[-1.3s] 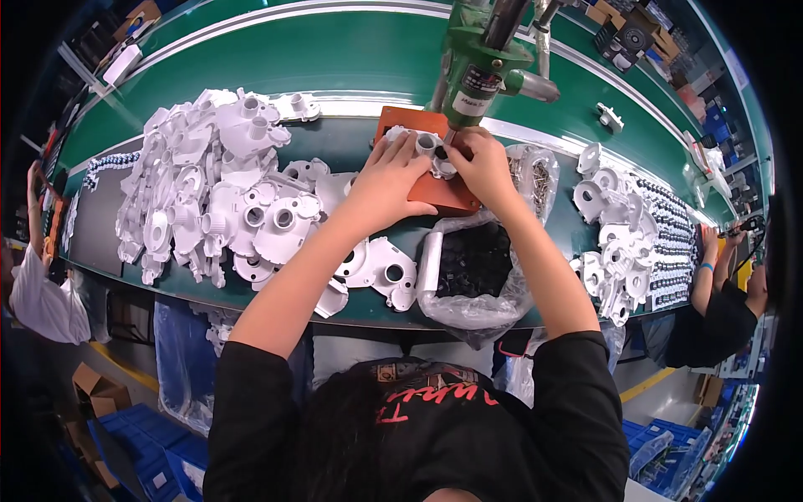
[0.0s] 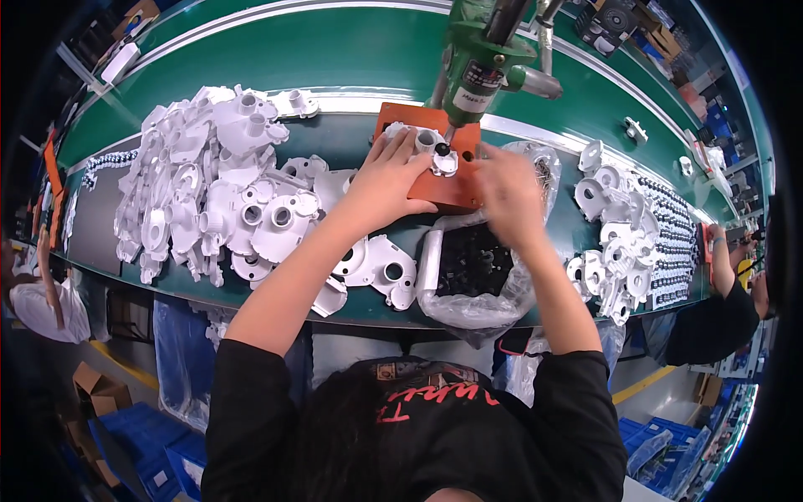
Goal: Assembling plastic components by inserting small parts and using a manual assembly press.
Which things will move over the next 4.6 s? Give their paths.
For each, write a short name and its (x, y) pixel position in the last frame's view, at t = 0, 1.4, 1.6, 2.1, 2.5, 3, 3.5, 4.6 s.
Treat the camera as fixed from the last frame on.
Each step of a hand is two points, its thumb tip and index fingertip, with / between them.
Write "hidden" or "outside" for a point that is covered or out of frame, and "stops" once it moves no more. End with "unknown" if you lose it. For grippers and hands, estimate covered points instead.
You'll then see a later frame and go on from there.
white plastic housing assembly: (424, 151) (425, 150) (424, 149) (388, 26) stops
white plastic housing with tube socket: (295, 104) (295, 104) (295, 104) (310, 102) (328, 61) (494, 286) (514, 276) (449, 148)
white plastic cover plate with pegs: hidden hidden hidden (601, 178) (604, 184) (466, 263) (480, 259) hidden
metal press lever with red knob: (546, 41) (533, 18) (552, 32) stops
left hand: (429, 206)/(428, 155) (421, 149)/(412, 118) (432, 152)/(405, 126) (320, 85)/(316, 67) (317, 59)/(317, 50) (433, 239)/(437, 230) (454, 258)/(443, 241) (411, 158)/(412, 151)
right hand: (493, 166)/(494, 150) (563, 28)/(534, 25) (589, 172)/(588, 153) (588, 195)/(589, 179) (613, 181)/(610, 174) (482, 219)/(453, 219) (503, 218)/(459, 217) (494, 248)/(499, 242)

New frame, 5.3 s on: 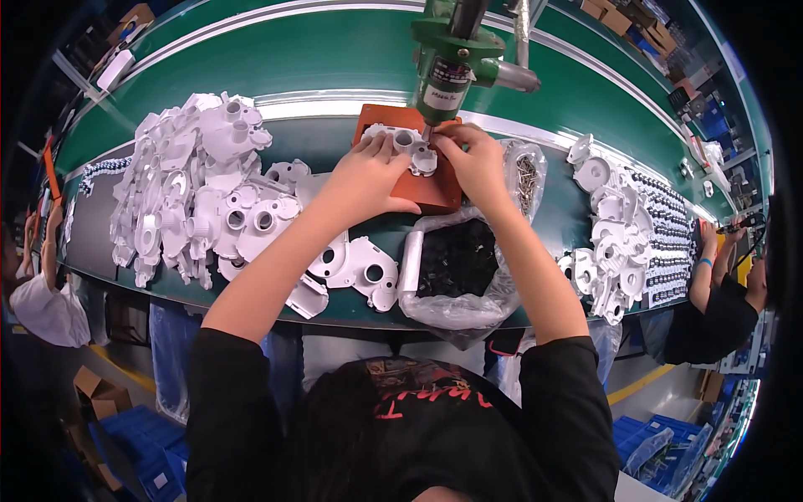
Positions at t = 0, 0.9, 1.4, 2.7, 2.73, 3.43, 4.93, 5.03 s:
white plastic housing with tube socket: (406, 148) (415, 153) (420, 156) (400, 153) (400, 153) (382, 150) (360, 133) (384, 139)
metal press lever with red knob: (522, 31) (522, 31) (522, 31) (522, 31) (522, 31) (522, 31) (484, 12) (554, 20)
left hand: (412, 210)/(401, 159) (409, 206)/(401, 154) (411, 207)/(398, 155) (411, 206)/(399, 153) (414, 207)/(401, 154) (413, 204)/(405, 149) (419, 207)/(398, 146) (434, 187)/(405, 138)
right hand: (439, 142)/(438, 135) (445, 176)/(450, 154) (525, 197)/(525, 189) (456, 150)/(454, 141) (448, 145)/(447, 137) (430, 148)/(432, 141) (660, 71)/(566, 66) outside

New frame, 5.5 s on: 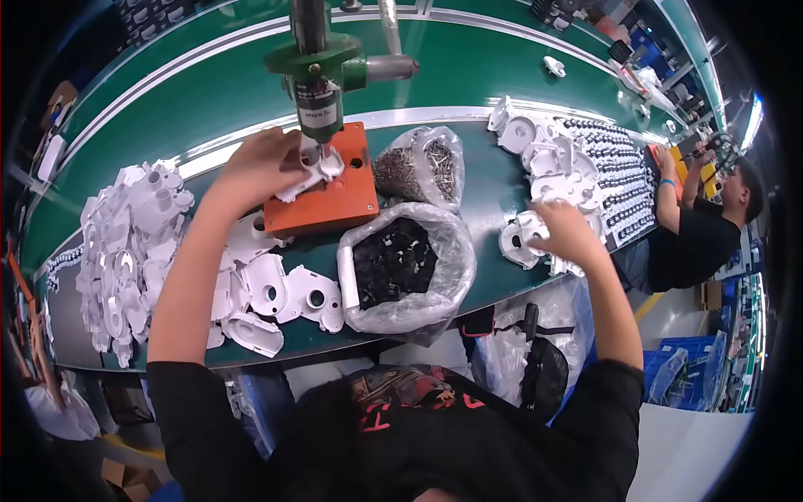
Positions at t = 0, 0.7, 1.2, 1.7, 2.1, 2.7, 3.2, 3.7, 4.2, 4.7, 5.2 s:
white plastic housing with tube socket: (311, 169) (227, 118) stops
white plastic housing with tube socket: (253, 334) (253, 334) (254, 342) (244, 320) (324, 309) (332, 279) (356, 283) (405, 273) (438, 291) (332, 193) (319, 162)
white plastic cover plate with pegs: hidden (529, 220) (529, 230) hidden hidden hidden (476, 199) (419, 264) hidden hidden hidden
white plastic cover plate with pegs: (517, 242) (517, 242) (502, 238) (506, 208) (499, 185) (485, 204) stops
left hand: (301, 169)/(288, 153) (258, 281)/(237, 263) (241, 341)/(230, 320) (223, 318)/(227, 295) (284, 275)/(320, 266) (329, 289)/(319, 270) (349, 300)/(340, 278) (393, 303)/(389, 275) (419, 343)/(411, 297) (313, 213)/(318, 199) (304, 178)/(308, 173)
right hand: (530, 236)/(530, 203) (507, 235)/(526, 217) (502, 228)/(508, 222) (514, 196)/(517, 193) (514, 171)/(519, 167) (481, 183)/(495, 155) (479, 211)/(477, 182) (435, 266)/(435, 209) (445, 256)/(394, 242) (429, 256)/(425, 236) (385, 266)/(382, 248)

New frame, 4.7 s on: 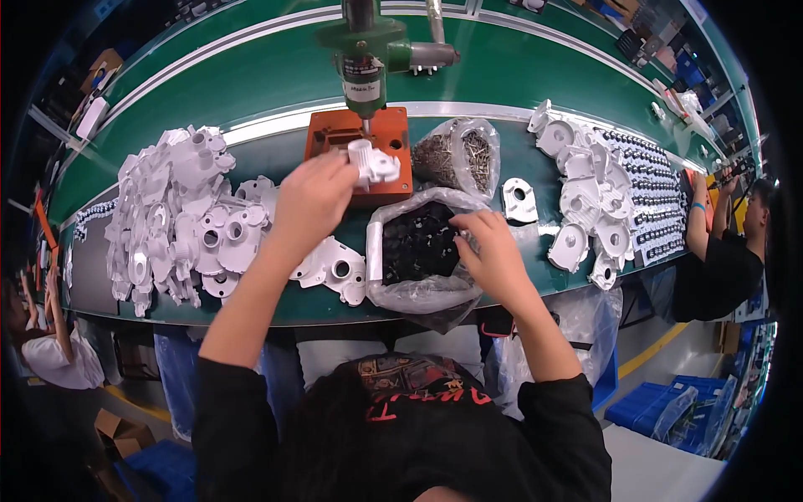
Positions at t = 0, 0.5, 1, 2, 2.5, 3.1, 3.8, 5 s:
white plastic housing with tube socket: (369, 166) (360, 139) (358, 137) (353, 147) stops
left hand: (349, 185)/(355, 171) (344, 154)/(348, 149) (346, 155)/(348, 149) (364, 201)/(351, 154) (367, 201)/(353, 149) stops
right hand: (456, 242)/(454, 223) (412, 247)/(411, 229) (415, 234)/(412, 222) (374, 136)/(383, 124) (480, 162)/(483, 152) (499, 135)/(501, 139) (387, 130)/(385, 127) (387, 136)/(390, 132)

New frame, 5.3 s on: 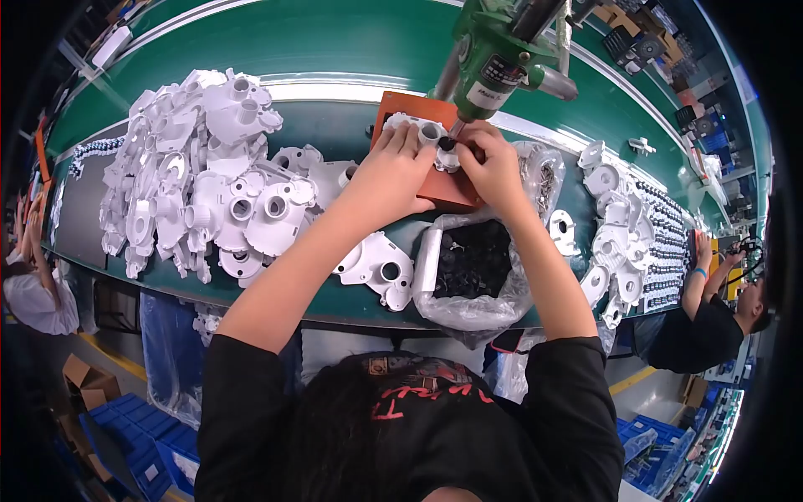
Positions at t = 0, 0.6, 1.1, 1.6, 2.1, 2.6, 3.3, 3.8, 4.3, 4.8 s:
white plastic housing with tube socket: (428, 141) (424, 141) (418, 136) (417, 141) (445, 154) (412, 100) (453, 29) stops
white plastic housing with tube socket: (386, 270) (386, 270) (386, 270) (386, 270) (386, 270) (386, 270) (392, 280) (466, 265) (487, 253) (444, 174)
white plastic cover plate with pegs: (562, 233) (562, 233) (562, 233) (562, 233) (562, 233) (562, 229) (574, 227) (488, 274) (509, 265) hidden
metal press lever with red knob: (563, 38) (563, 38) (576, 35) (561, 158) (570, 28) (564, 48) stops
left hand: (424, 201)/(425, 147) (425, 200)/(426, 147) (425, 200)/(424, 150) (424, 204)/(425, 150) (421, 146)/(410, 112) (365, 103)/(348, 79) (380, 283)/(386, 263) (450, 254)/(457, 241) (465, 282)/(448, 218) (416, 192)/(417, 176)
right hand: (459, 146)/(460, 136) (474, 177)/(455, 149) outside (509, 259)/(538, 232) outside (552, 226)/(566, 205) (558, 236)/(585, 212) (452, 316)/(503, 234) (481, 304)/(503, 209) (499, 266)/(497, 254)

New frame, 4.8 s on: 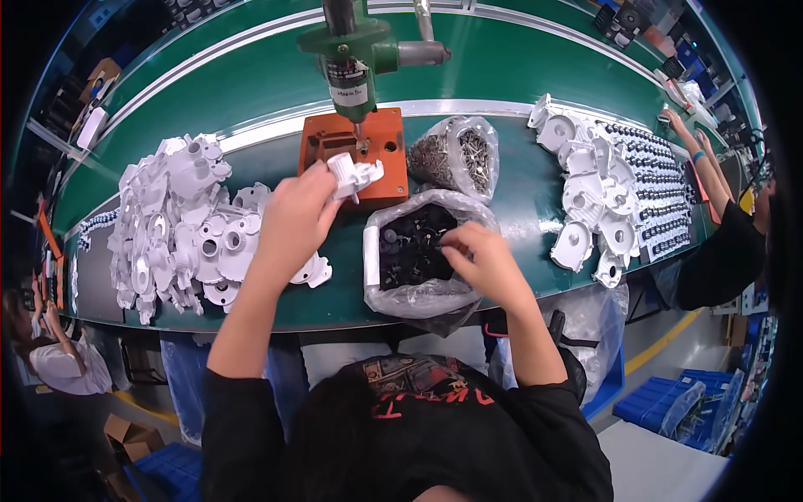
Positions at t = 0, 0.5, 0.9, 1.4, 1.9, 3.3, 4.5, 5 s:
white plastic housing with tube socket: (353, 176) (358, 143) (350, 145) (349, 149) (348, 149) (349, 150) (356, 146) (336, 156)
metal press lever with red knob: (423, 19) (423, 19) (423, 19) (423, 19) (423, 19) (423, 19) (444, 1) (343, 109)
small black round cap: hidden hidden hidden (363, 143) (348, 146) (335, 149) stops
left hand: (337, 198)/(331, 184) (347, 167)/(340, 155) (343, 166)/(338, 158) (368, 207)/(347, 150) (367, 205)/(346, 148) (368, 205)/(345, 150) (370, 202)/(350, 144) (366, 206)/(340, 145)
right hand: (446, 248)/(443, 237) (411, 252)/(409, 240) (421, 246)/(420, 237) (377, 145)/(377, 136) (387, 172)/(377, 146) (432, 127)/(431, 121) outside (406, 200)/(417, 192)

